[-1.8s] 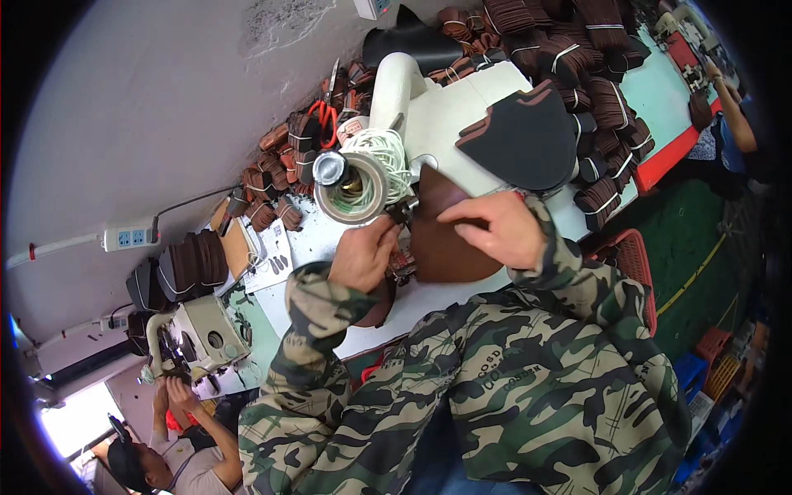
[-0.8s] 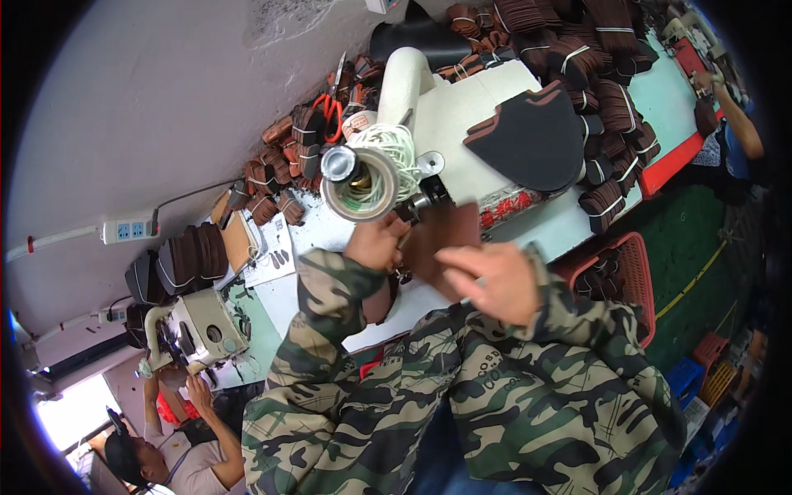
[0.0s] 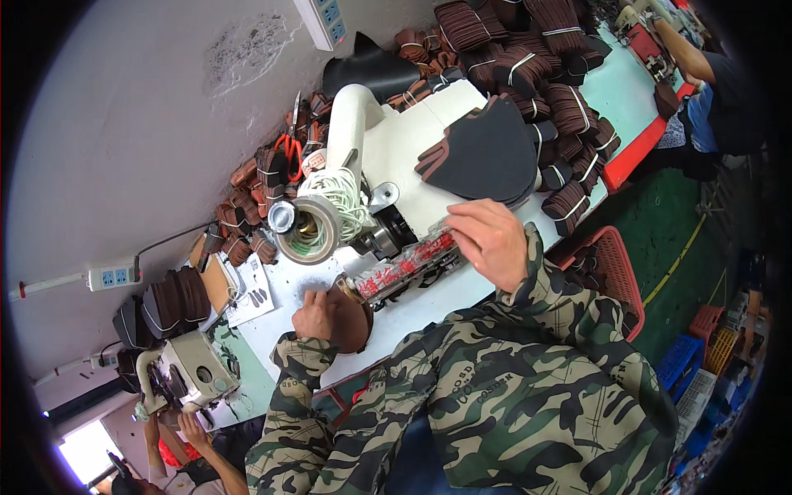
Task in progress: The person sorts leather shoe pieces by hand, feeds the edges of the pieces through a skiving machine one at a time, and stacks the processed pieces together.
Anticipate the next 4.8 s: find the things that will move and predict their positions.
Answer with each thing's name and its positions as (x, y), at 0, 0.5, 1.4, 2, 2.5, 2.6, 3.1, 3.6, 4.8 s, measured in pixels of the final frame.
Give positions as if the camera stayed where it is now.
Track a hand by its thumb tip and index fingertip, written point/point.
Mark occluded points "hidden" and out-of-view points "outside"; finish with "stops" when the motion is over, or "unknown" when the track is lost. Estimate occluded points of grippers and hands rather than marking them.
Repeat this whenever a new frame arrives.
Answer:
brown and black leather piece: (489, 155) (489, 155) (478, 159) (444, 240) (422, 246) (421, 243) (482, 161) (475, 165) (475, 165)
brown and black leather piece: (349, 318) (349, 318) (349, 318) (349, 318) (349, 319) (349, 319) (349, 319) (364, 320) (378, 300)
left hand: (332, 306)/(323, 297) (330, 302)/(321, 293) (388, 290)/(380, 268) (378, 278)/(403, 274) (372, 250)/(367, 253) (369, 255)/(366, 258) (332, 314)/(324, 301) (349, 293)/(350, 296) (349, 256)/(354, 273)
right hand: (461, 238)/(453, 224) (476, 196)/(475, 173) (481, 199)/(477, 187) (489, 217)/(479, 208) (449, 240)/(444, 230) (459, 228)/(452, 216) (468, 215)/(466, 192) (397, 300)/(386, 285) (405, 316)/(389, 301)

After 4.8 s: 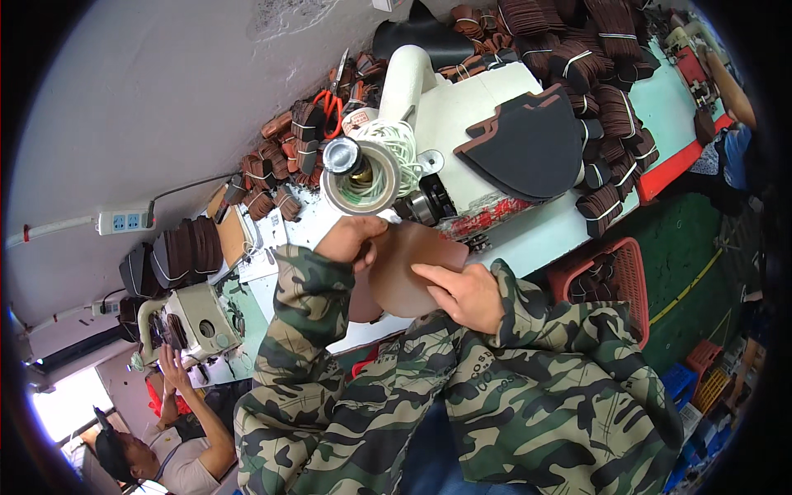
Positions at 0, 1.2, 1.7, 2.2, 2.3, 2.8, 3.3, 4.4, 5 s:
brown and black leather piece: (411, 269) (533, 146) (533, 146) (533, 146) (533, 146) hidden hidden hidden hidden
brown and black leather piece: (363, 301) (374, 316) (392, 270) (442, 257) (418, 268) (549, 144) (541, 143) stops
brown and black leather piece: hidden hidden (366, 312) (366, 312) (366, 312) (366, 312) (378, 292) (411, 268) (416, 266)
left hand: (382, 220)/(385, 238) (370, 299)/(361, 303) (391, 218)/(382, 215) (397, 244)/(394, 263) (385, 223)/(374, 242) (345, 243)/(337, 239) (359, 282)/(355, 266) (404, 219)/(390, 216) (393, 213)/(393, 230)
right hand: (433, 290)/(419, 272) (454, 293)/(438, 276) (423, 261)/(408, 242) (465, 268)/(452, 252) (439, 287)/(426, 270) (590, 184)/(572, 146) (452, 200)/(457, 150) (439, 263)/(427, 246) (435, 286)/(423, 265)

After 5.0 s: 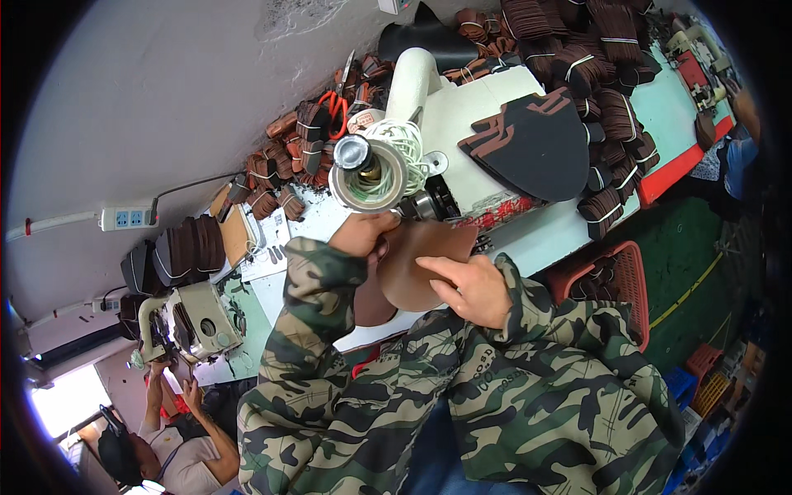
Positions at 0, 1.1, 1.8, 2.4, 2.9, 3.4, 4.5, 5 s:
brown and black leather piece: (421, 264) (537, 151) (537, 151) (537, 151) hidden hidden hidden hidden
brown and black leather piece: (371, 304) (367, 283) (381, 276) (434, 259) (548, 158) (542, 146) stops
brown and black leather piece: hidden hidden hidden (374, 287) (374, 287) (370, 284) (459, 224) (459, 232)
left hand: (396, 215)/(396, 231) (348, 263)/(350, 258) (397, 225)/(394, 225) (388, 231)/(388, 250) (357, 214)/(356, 217) (351, 269)/(352, 260) (407, 252)/(414, 274) (407, 218)/(410, 232)
right hand: (437, 286)/(425, 265) (482, 253)/(472, 238) (426, 266)/(413, 248) (452, 282)/(438, 265) (589, 185)/(573, 157) (520, 198)/(514, 180) (486, 226)/(472, 206) (488, 257)/(473, 240)

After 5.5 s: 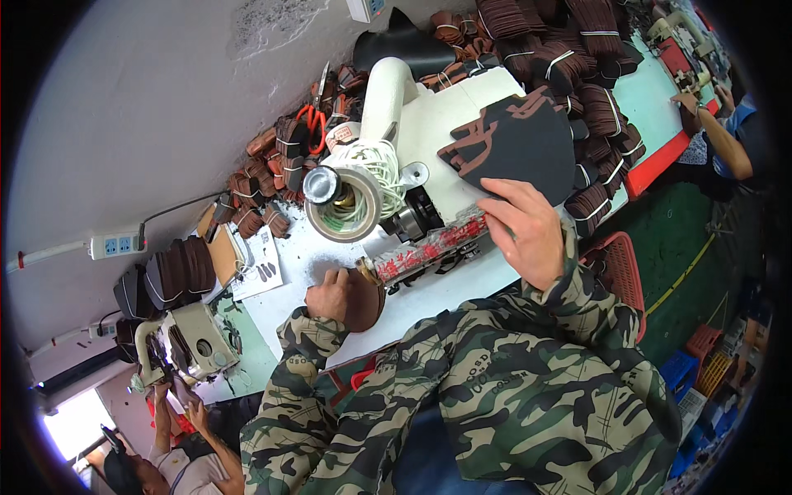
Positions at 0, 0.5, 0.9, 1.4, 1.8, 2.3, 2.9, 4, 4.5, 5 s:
brown and black leather piece: (360, 301) (356, 298) (353, 312) (366, 296) (443, 238) (433, 244) (512, 148) (519, 153) stops
brown and black leather piece: hidden hidden hidden hidden hidden (363, 314) (357, 301) (387, 282) (435, 258) (450, 234)
left hand: (347, 288)/(343, 278) (342, 285)/(337, 275) (349, 296)/(344, 287) (368, 239)/(363, 241) (389, 259)/(397, 253) (385, 230)/(385, 249) (346, 289)/(338, 280) (390, 229)/(384, 230) (389, 270)/(394, 291) (391, 233)/(392, 254)
right hand: (497, 221)/(489, 205) (447, 269)/(439, 254) (448, 286)/(440, 272) (409, 287)/(396, 264) (471, 233)/(453, 219) (461, 270)/(444, 252) (499, 220)/(492, 198) (413, 275)/(399, 254) (462, 254)/(450, 237) (480, 257)/(463, 240)

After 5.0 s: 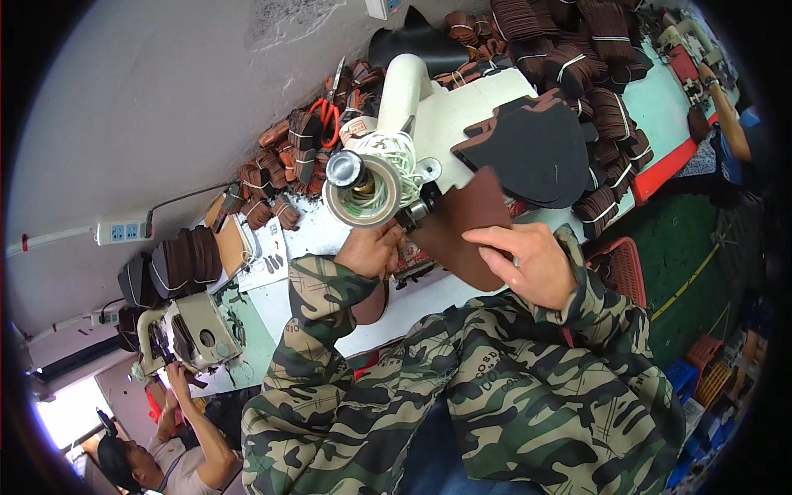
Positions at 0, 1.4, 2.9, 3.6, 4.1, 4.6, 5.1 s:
brown and black leather piece: (460, 230) (538, 153) hidden hidden hidden hidden hidden
brown and black leather piece: (369, 304) (405, 271) (531, 152) (531, 152) (531, 152) (531, 152) hidden
brown and black leather piece: hidden (368, 316) (368, 296) (386, 284) (441, 251) (453, 232) (537, 153)
left hand: (401, 228)/(401, 249) (402, 227)/(389, 225) (358, 282)/(351, 276) (390, 227)/(382, 223) (398, 265)/(410, 280) (405, 224)/(402, 247) (359, 282)/(352, 273)
right hand: (489, 253)/(474, 235) (433, 266)/(420, 244) (492, 227)/(487, 212) (419, 274)/(406, 253) (476, 243)/(462, 229) (486, 255)/(471, 238) (514, 219)/(507, 204)

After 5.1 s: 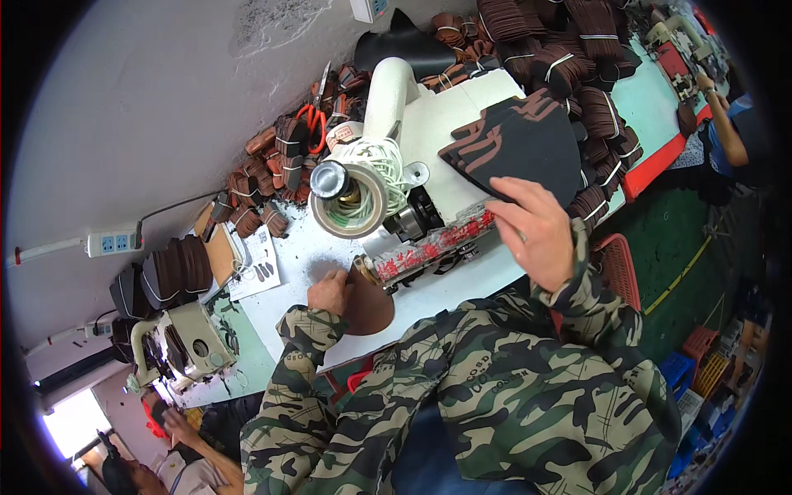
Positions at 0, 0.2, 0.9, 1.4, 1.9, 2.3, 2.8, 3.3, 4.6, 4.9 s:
brown and black leather piece: (366, 303) (366, 309) (398, 272) (428, 275) (478, 193) (526, 154) stops
brown and black leather piece: hidden hidden (369, 313) (369, 313) (369, 313) (375, 311) (393, 312) (382, 325) (407, 288) (428, 265)
left hand: (351, 287)/(344, 278) (345, 287)/(337, 280) (390, 229)/(381, 221) (384, 250)/(394, 261) (365, 220)/(377, 240) (358, 298)/(347, 286) (367, 306)/(357, 305) (359, 320)/(356, 321) (378, 246)/(382, 263) (389, 224)/(388, 239)
right hand: (505, 219)/(498, 204) (464, 251)/(457, 235) (426, 280)/(413, 261) (457, 284)/(439, 271) (527, 224)/(502, 207) (483, 247)/(469, 232) (433, 290)/(423, 279) (420, 309)/(403, 296) (442, 294)/(422, 281) (449, 287)/(431, 271)

